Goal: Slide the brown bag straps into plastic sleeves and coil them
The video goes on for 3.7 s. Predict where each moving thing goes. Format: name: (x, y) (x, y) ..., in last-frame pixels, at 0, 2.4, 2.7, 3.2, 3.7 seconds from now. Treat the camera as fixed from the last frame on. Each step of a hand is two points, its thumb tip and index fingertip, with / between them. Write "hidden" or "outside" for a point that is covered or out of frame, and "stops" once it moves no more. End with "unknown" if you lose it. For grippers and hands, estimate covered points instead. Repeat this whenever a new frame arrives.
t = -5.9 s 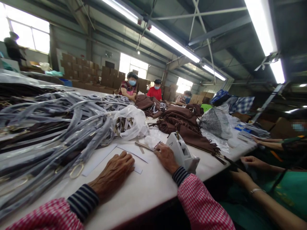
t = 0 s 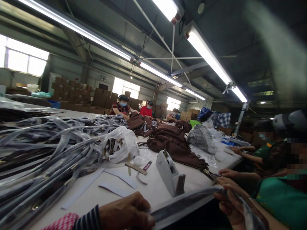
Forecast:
brown bag strap in clear plastic sleeve: (192, 201) (159, 213) (163, 208) (170, 197) (165, 195)
left hand: (155, 225)/(147, 220) (160, 208)/(150, 227) unknown
right hand: (226, 194)/(225, 186) (160, 219)/(153, 203) (181, 208)/(176, 211) (179, 192)/(173, 189) (178, 170)/(174, 173)

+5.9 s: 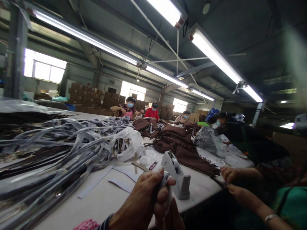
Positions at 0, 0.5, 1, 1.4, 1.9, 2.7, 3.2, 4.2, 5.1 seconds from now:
brown bag strap in clear plastic sleeve: (166, 188) (154, 199) (157, 199) (152, 191) (152, 198) (149, 188) (143, 204) (135, 215) (127, 199)
left hand: (166, 168)/(173, 186) (159, 214)/(159, 215) (162, 181)/(164, 204) (158, 205)/(155, 204) (158, 179)/(163, 200) (152, 207)/(144, 198) unknown

